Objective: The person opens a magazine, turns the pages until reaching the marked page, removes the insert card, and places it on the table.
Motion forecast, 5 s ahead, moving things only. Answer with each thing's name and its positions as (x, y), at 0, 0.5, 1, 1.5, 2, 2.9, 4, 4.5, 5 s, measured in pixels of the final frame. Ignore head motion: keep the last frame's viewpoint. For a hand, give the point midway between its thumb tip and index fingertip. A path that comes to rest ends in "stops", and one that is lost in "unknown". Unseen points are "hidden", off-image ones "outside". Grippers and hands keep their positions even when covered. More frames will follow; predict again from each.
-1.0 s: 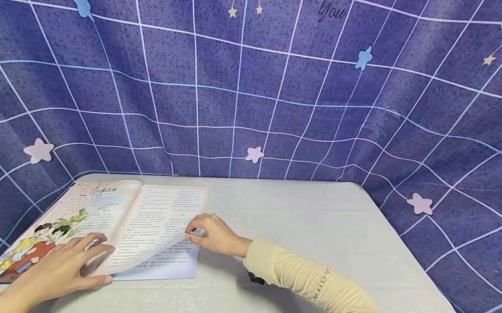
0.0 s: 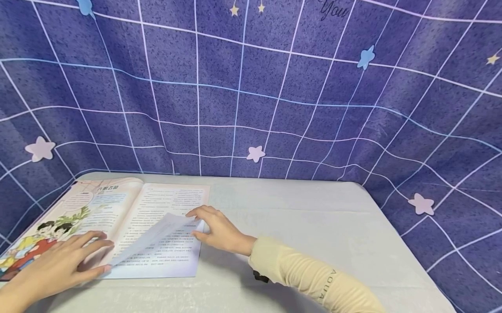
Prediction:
left hand: (106, 256) (105, 252) (102, 244) (100, 241) (104, 242) (106, 247) stops
right hand: (184, 225) (186, 227) (185, 238) (187, 247) (188, 254) stops

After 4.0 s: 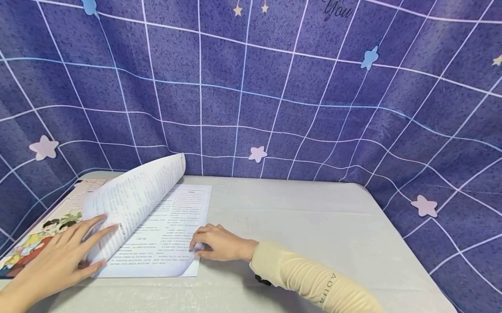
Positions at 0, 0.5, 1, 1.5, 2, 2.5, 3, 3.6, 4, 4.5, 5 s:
left hand: (108, 246) (109, 248) (108, 248) (108, 249) (106, 250) (106, 251) (104, 251) (101, 252) (103, 255) (107, 260) (108, 262)
right hand: (188, 252) (188, 253) (189, 253) (189, 252) (189, 250) (189, 249) (189, 248) (188, 247) (187, 246) (186, 240) (183, 233)

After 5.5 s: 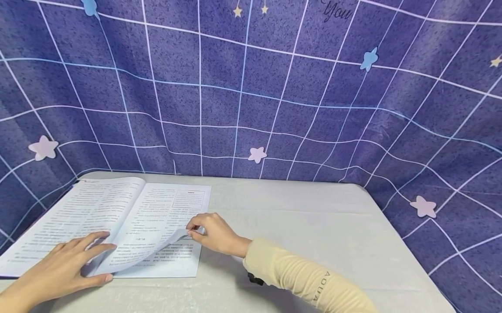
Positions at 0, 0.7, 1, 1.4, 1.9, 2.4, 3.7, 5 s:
left hand: (108, 263) (106, 260) (105, 257) (105, 255) (105, 252) (102, 248) stops
right hand: (182, 232) (186, 229) (187, 226) (188, 226) (187, 232) (185, 242) (189, 258) (186, 257)

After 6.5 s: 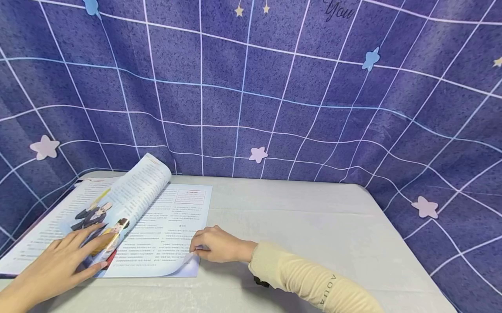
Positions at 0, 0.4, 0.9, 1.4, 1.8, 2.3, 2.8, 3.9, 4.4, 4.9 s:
left hand: (105, 247) (104, 248) (106, 252) (106, 252) (110, 257) (110, 261) (110, 260) (109, 255) (108, 253) (109, 251)
right hand: (188, 254) (188, 252) (188, 250) (186, 244) (184, 240) (182, 234) (182, 233) (183, 229) stops

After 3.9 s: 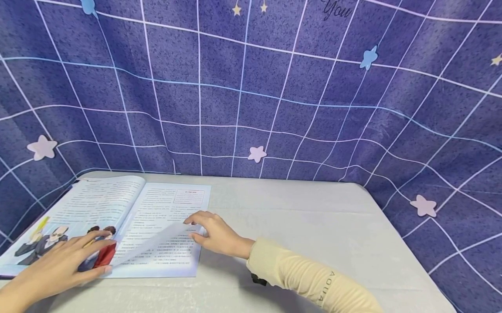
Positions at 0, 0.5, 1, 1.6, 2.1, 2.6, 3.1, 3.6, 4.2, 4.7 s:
left hand: (107, 255) (106, 253) (107, 251) (101, 240) (101, 239) (105, 241) (105, 244) stops
right hand: (182, 229) (182, 225) (184, 227) (184, 241) (186, 253) (188, 257) (188, 257) (187, 257) (184, 254) (184, 254)

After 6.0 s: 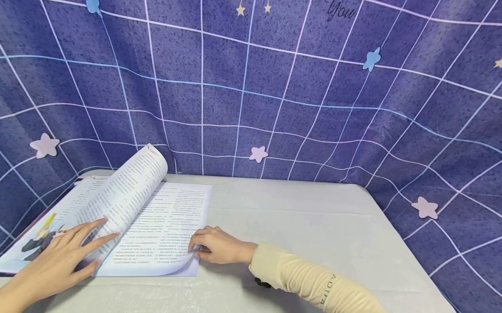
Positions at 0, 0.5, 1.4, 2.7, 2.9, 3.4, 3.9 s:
left hand: (107, 248) (106, 250) (103, 251) (105, 258) stops
right hand: (188, 254) (189, 253) (187, 250) (184, 238) (183, 235) stops

